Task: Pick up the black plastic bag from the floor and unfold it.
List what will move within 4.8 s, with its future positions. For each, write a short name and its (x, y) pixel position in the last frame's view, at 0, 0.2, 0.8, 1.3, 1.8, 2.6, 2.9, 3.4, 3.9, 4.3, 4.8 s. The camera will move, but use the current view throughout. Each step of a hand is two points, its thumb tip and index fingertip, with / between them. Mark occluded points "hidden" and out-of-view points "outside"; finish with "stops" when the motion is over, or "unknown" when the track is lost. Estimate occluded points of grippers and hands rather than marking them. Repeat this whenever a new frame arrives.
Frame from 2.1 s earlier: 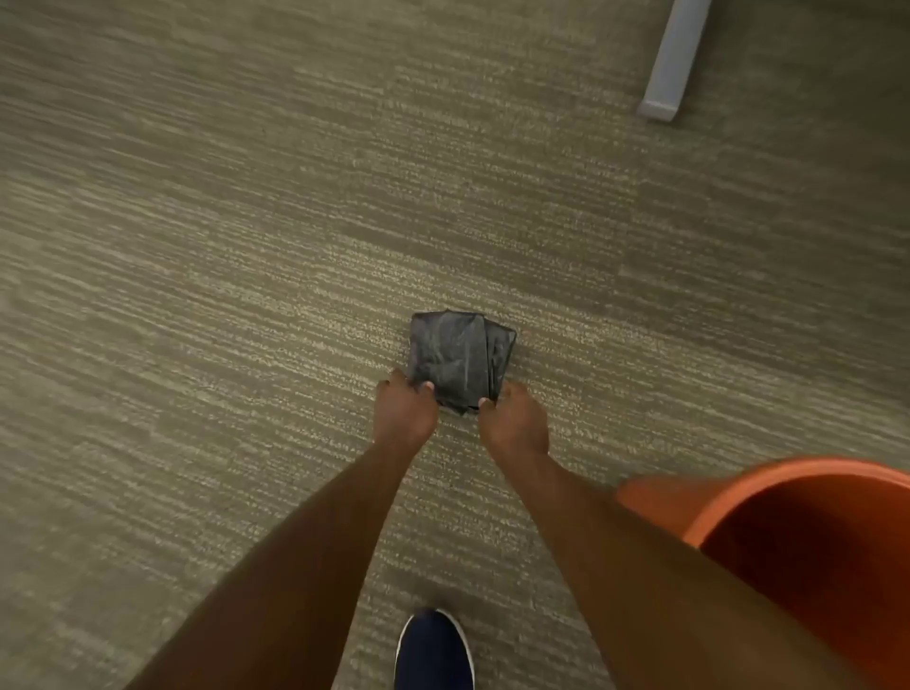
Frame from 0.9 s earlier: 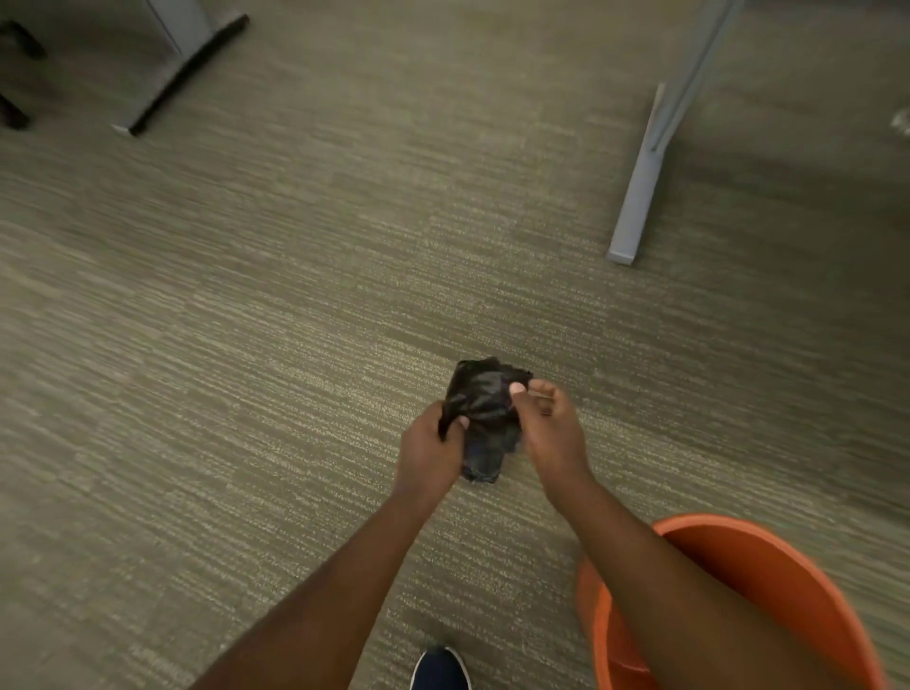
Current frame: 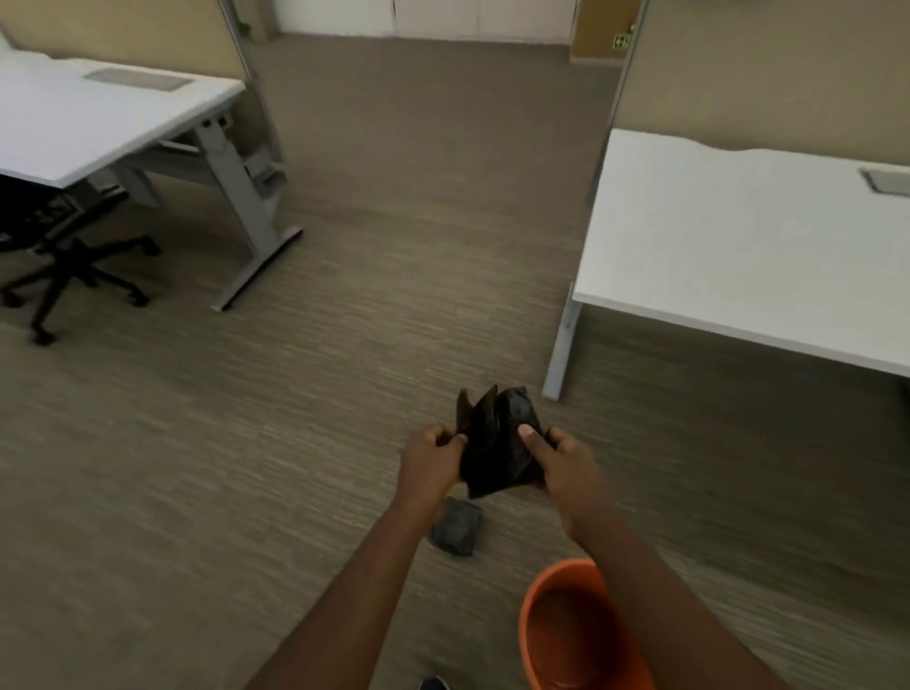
black plastic bag: (499, 441) (521, 431) (575, 435) (622, 383) (600, 434) (580, 408) (557, 455) (589, 482) (596, 467) (650, 500) (709, 567)
left hand: (460, 437)/(467, 447) (457, 421)/(467, 424) (570, 384)/(565, 386) (587, 410)/(543, 337) (538, 361)/(546, 373) (552, 373)/(577, 372) (556, 370)/(575, 380) (518, 417)/(519, 428) (517, 408)/(460, 343) (570, 403)/(574, 412) (632, 453)/(647, 452)
right hand: (522, 429)/(513, 437) (571, 428)/(567, 430) (621, 379)/(608, 389) (644, 361)/(629, 379) (644, 412)/(663, 416) (613, 429)/(644, 373) (629, 413)/(583, 413) (677, 414)/(685, 444) (683, 475)/(670, 441) (753, 449)/(732, 459) (738, 462)/(769, 439)

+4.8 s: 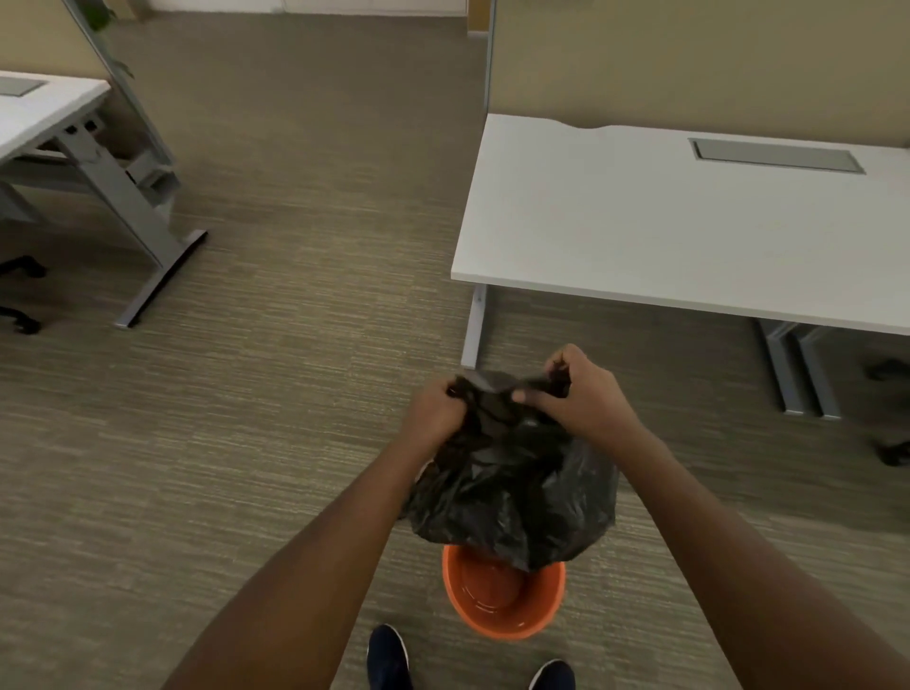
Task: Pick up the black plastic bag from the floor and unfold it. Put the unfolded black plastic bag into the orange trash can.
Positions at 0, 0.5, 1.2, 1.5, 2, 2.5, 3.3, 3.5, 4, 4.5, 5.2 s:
black plastic bag: (512, 474) (500, 463) (514, 516) (508, 564) (486, 592) (500, 563) (504, 553) (503, 552) (500, 557) (504, 562) (506, 576)
left hand: (463, 401)/(477, 399) (443, 377)/(444, 387) (449, 437)/(448, 477) (439, 479)/(443, 515) (429, 505)/(434, 539) (444, 516)/(443, 528) (451, 519)/(437, 533) (455, 512)/(441, 541) (450, 571)/(443, 574) (442, 611)/(444, 611) (471, 653)/(472, 641)
right hand: (517, 395)/(545, 375) (598, 424)/(588, 431) (589, 492)/(578, 490) (591, 544)/(574, 531) (554, 565)/(546, 556) (560, 525)/(555, 525) (550, 519)/(560, 539) (562, 534)/(565, 548) (566, 573)/(567, 574) (575, 582)/(561, 569) (568, 627)/(567, 627)

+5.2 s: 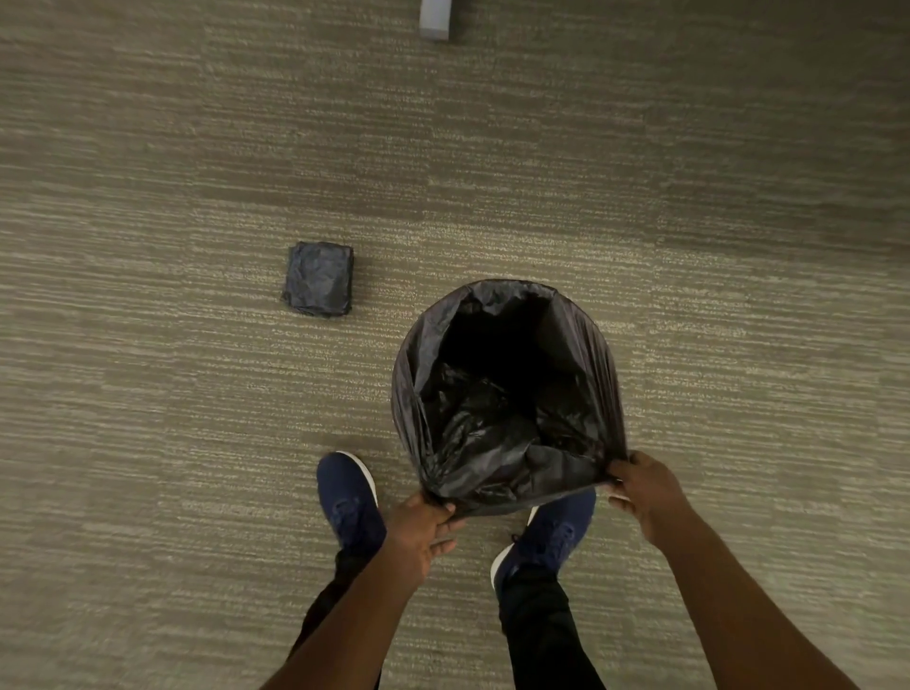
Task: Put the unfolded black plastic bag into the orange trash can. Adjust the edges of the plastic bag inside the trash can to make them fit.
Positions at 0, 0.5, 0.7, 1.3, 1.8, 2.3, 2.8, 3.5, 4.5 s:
black plastic bag: (508, 398) (501, 387) (503, 388) (507, 389) (501, 392) (514, 390) (511, 391) (503, 388) (545, 354)
orange trash can: (508, 398) (508, 398) (508, 398) (507, 388) (500, 390) (507, 383) (503, 383) (500, 385) (553, 352)
left hand: (450, 514)/(452, 494) (410, 452)/(425, 447) (386, 410)/(407, 419) (400, 345)/(400, 342) (412, 321)/(423, 346) (412, 327)/(420, 358) (410, 328)/(418, 362) (412, 327)/(423, 362) (438, 320)/(408, 324)
right hand: (610, 469)/(606, 468) (598, 446)/(592, 443) (641, 396)/(632, 394) (609, 326)/(597, 346) (476, 277)/(493, 269) (455, 429)/(469, 424) (467, 389)/(478, 387) (554, 327)/(594, 289) (651, 372)/(643, 367)

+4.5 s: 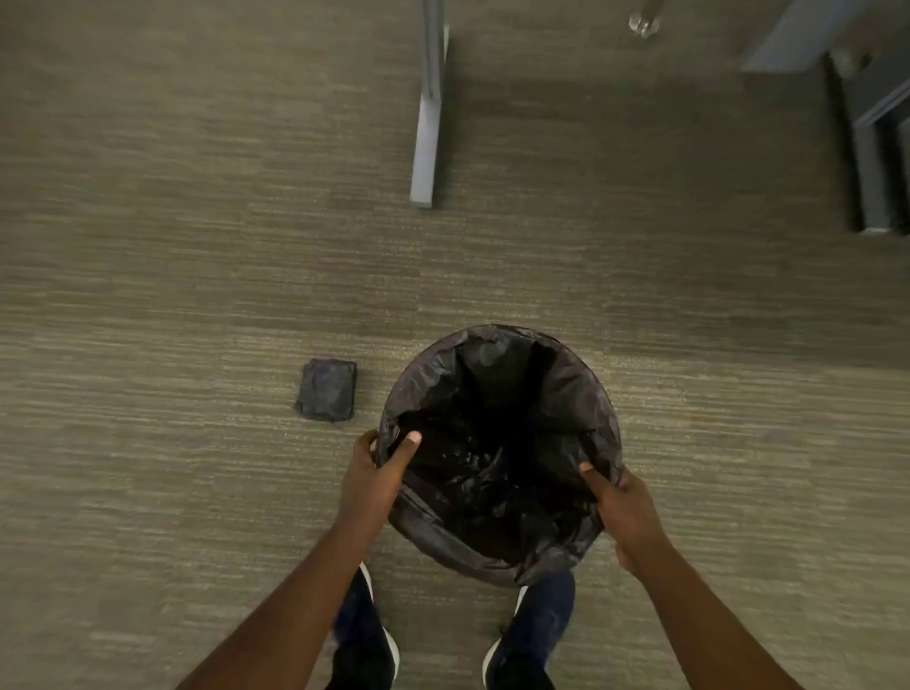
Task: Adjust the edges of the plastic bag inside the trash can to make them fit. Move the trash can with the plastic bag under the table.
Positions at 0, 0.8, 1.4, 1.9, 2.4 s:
black plastic bag: (500, 452) (597, 365) (572, 277) (535, 199) (515, 155)
orange trash can: (500, 452) (592, 366) (570, 282) (534, 202) (514, 156)
left hand: (421, 432)/(400, 433) (453, 429)/(466, 420) (501, 322)/(495, 312) (480, 218)/(465, 222) (467, 170)/(461, 172)
right hand: (580, 463)/(577, 459) (697, 387)/(685, 392) (655, 286)/(646, 298) (586, 217)/(584, 234) (555, 171)/(552, 184)

